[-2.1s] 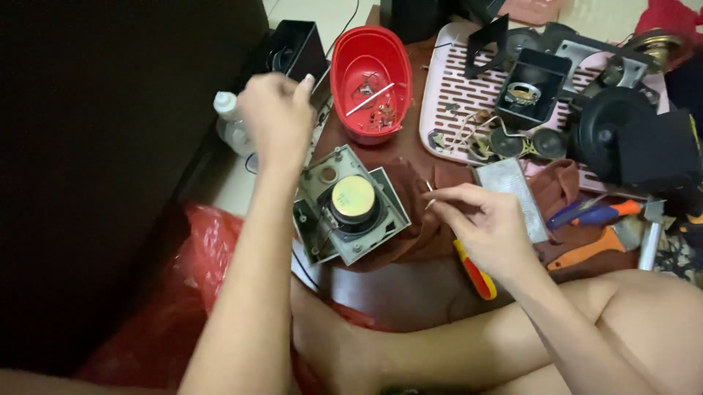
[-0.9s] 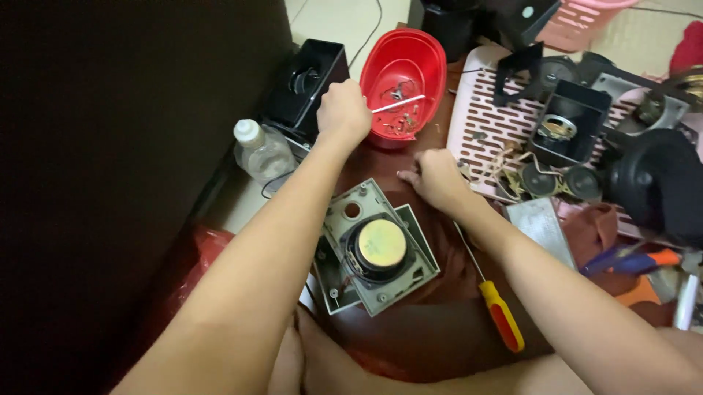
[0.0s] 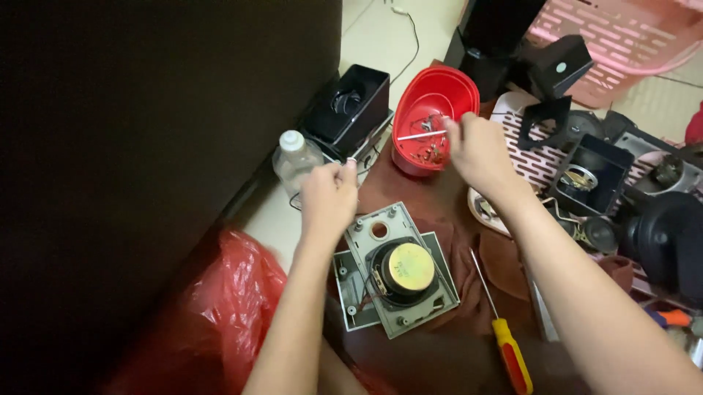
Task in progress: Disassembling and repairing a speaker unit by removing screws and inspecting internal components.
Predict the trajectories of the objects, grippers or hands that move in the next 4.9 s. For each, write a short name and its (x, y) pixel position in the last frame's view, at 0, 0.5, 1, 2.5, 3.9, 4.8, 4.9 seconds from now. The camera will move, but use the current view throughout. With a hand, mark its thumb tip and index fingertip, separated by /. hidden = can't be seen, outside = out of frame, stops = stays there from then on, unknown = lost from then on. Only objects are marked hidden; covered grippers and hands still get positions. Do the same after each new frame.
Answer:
gray speaker front panel with driver: (402, 271) (402, 271) (402, 271) (402, 271) (396, 267) (383, 287) (382, 289)
left hand: (349, 166)/(353, 191) (338, 163)/(340, 187) (340, 168)/(343, 189) (334, 216)/(327, 220) (402, 219)/(389, 222) (332, 283)/(321, 277) (329, 283)/(319, 274)
right hand: (447, 124)/(462, 139) (420, 181)/(437, 159) (428, 175)/(438, 156) (491, 246)/(487, 233) (505, 338)/(505, 326) (445, 352)/(447, 339) (439, 351)/(440, 342)

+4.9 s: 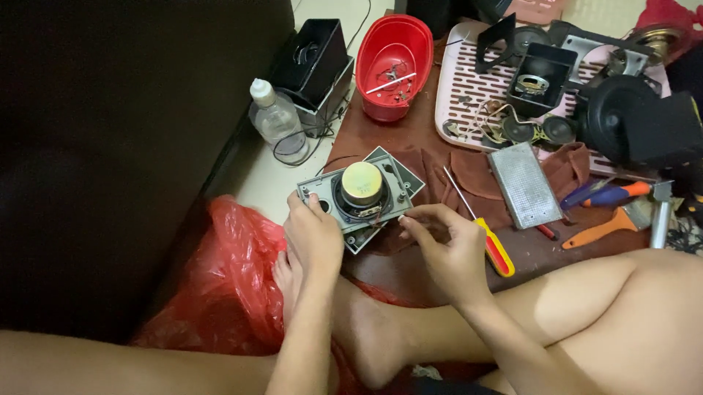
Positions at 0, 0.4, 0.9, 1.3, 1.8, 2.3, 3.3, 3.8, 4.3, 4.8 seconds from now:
yellow and red screwdriver: (494, 249) (494, 249) (494, 249) (494, 249) (494, 249) (496, 244) (499, 232) (566, 195) (548, 207) (545, 213)
left hand: (312, 197)/(304, 195) (312, 196)/(304, 190) (313, 195)/(303, 186) (312, 196)/(302, 186) (310, 195)/(303, 189) (423, 186)/(434, 213) (412, 225)/(429, 237) (409, 227)/(423, 236) (408, 231)/(419, 239) (397, 229)/(413, 237)
right hand: (406, 221)/(407, 215) (397, 209)/(394, 212) (399, 203)/(397, 211) (396, 203)/(394, 210) (398, 203)/(398, 206) (449, 193)/(451, 189) (493, 245)/(515, 238) (569, 201)/(570, 180) (555, 194)/(548, 191) (553, 197)/(548, 199)

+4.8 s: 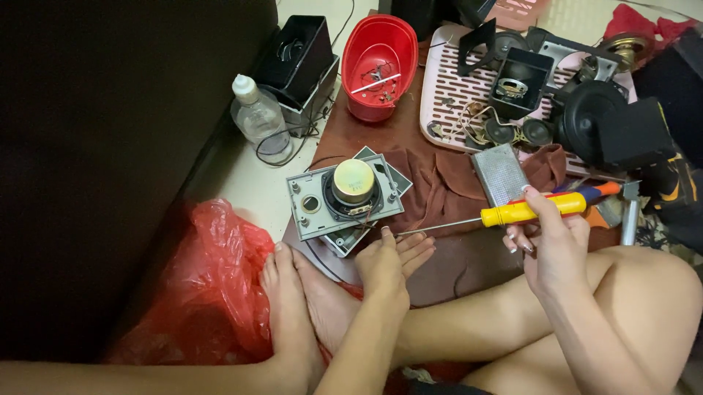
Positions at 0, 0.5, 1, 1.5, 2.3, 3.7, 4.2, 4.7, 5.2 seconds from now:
gray speaker front panel with driver: (347, 192) (347, 192) (347, 192) (347, 192) (347, 192) (338, 195) (338, 196) (335, 199) (317, 228)
yellow and red screwdriver: (527, 210) (526, 209) (517, 205) (519, 202) (522, 145) (445, 110) (436, 115) (397, 134) (402, 125)
left hand: (385, 229)/(401, 236) (388, 234)/(401, 247) (379, 229)/(387, 240) (382, 230)/(395, 235) (292, 223)/(260, 218) (360, 241)/(338, 172) (361, 239)/(339, 173) (361, 245)/(340, 177) (433, 192)/(410, 118)
right hand: (536, 194)/(530, 196) (527, 201)/(522, 200) (515, 193)/(519, 191) (525, 190)/(521, 191) (527, 125)/(517, 135) (433, 97)/(449, 84) (422, 102)/(437, 86) (371, 138)/(395, 111) (367, 124)/(395, 125)

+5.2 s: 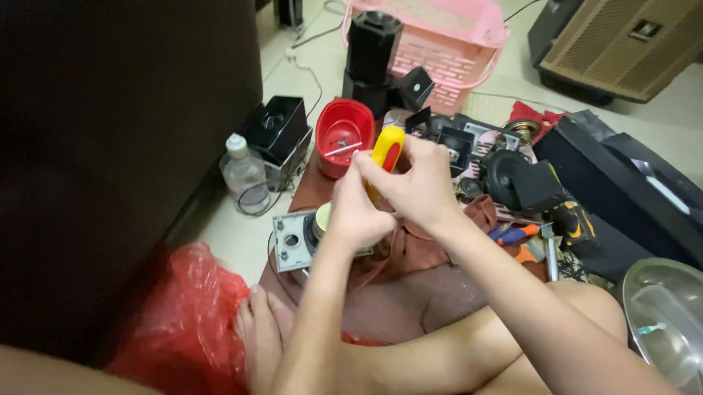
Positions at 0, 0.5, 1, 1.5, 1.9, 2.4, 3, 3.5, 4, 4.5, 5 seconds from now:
gray speaker housing box: (318, 284) (318, 284) (318, 284) (318, 284) (318, 284) (318, 284) (318, 284) (318, 284) (318, 284) (362, 256) (361, 239)
yellow and red screwdriver: (383, 157) (396, 160) (408, 164) (416, 169) (411, 176) (405, 174) (401, 192) (431, 195) (515, 232) (508, 232) (508, 232)
left hand: (403, 212)/(384, 160) (402, 189)/(399, 188) (425, 186)/(410, 178) (418, 182)/(424, 186) (415, 189)/(418, 179) (416, 187)/(414, 163) (419, 205)/(418, 190) (434, 240)/(423, 199) (426, 260)/(381, 208) (343, 241)/(328, 245) (347, 223)/(333, 229)
right hand: (360, 157)/(377, 159) (398, 179)/(392, 131) (391, 157)/(423, 157) (398, 176)/(422, 166) (395, 196)/(415, 174) (394, 190)/(404, 168) (396, 210)/(397, 190) (434, 188)/(442, 177) (537, 228)/(529, 244) (535, 226)/(524, 240) (537, 226)/(523, 240)

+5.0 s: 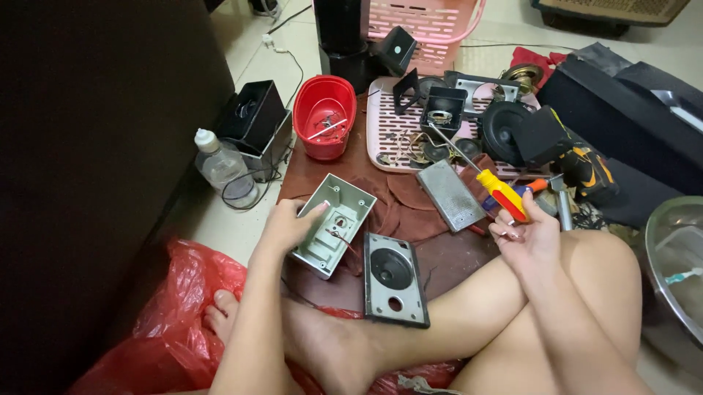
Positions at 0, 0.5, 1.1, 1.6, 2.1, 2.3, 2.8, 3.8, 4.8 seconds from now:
gray speaker front panel with driver: (393, 279) (393, 279) (393, 279) (354, 260) (362, 257) (361, 257) (364, 258) (304, 209) (250, 212)
gray speaker housing box: (332, 225) (324, 205) (313, 189) stops
yellow and red screwdriver: (501, 194) (499, 195) (498, 195) (483, 198) (459, 199) (452, 204) (448, 206) (444, 211) (413, 200)
left hand: (326, 209)/(316, 217) (315, 180)/(300, 181) (358, 144)/(354, 146) (421, 290)/(392, 224) (400, 290)/(363, 217) (399, 294)/(361, 225) (392, 281)/(338, 238) (297, 199)/(318, 196) (192, 210)/(261, 180)
right hand: (531, 183)/(519, 201) (528, 184)/(515, 201) (527, 186)/(512, 201) (505, 188)/(506, 202) (474, 194)/(478, 204) (459, 201)/(468, 205) (445, 216)/(455, 209) (439, 215)/(442, 215) (413, 204)/(401, 184)

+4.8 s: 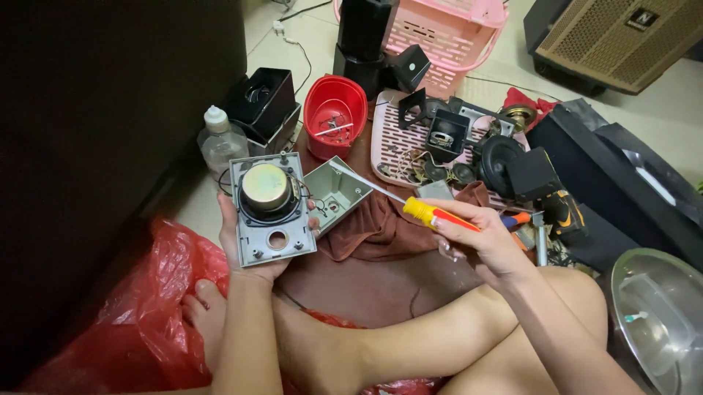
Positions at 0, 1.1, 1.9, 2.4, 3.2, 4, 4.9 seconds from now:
gray speaker front panel with driver: (270, 205) (278, 204) (287, 204) (287, 203) (299, 200) (358, 193) (363, 168)
yellow and red screwdriver: (437, 216) (435, 213) (437, 209) (443, 208) (458, 205) (464, 219) (462, 222)
left hand: (209, 194)/(281, 175) (249, 193)/(288, 182) (267, 197)/(293, 192) (266, 197)/(292, 193) (291, 218)/(301, 192) (391, 201)/(364, 159) (397, 143)/(383, 158)
right hand: (439, 220)/(425, 200) (426, 220)/(424, 196) (423, 218)/(420, 191) (429, 217)/(429, 191) (443, 220)/(436, 189) (450, 228)/(454, 207) (448, 228)/(460, 206)

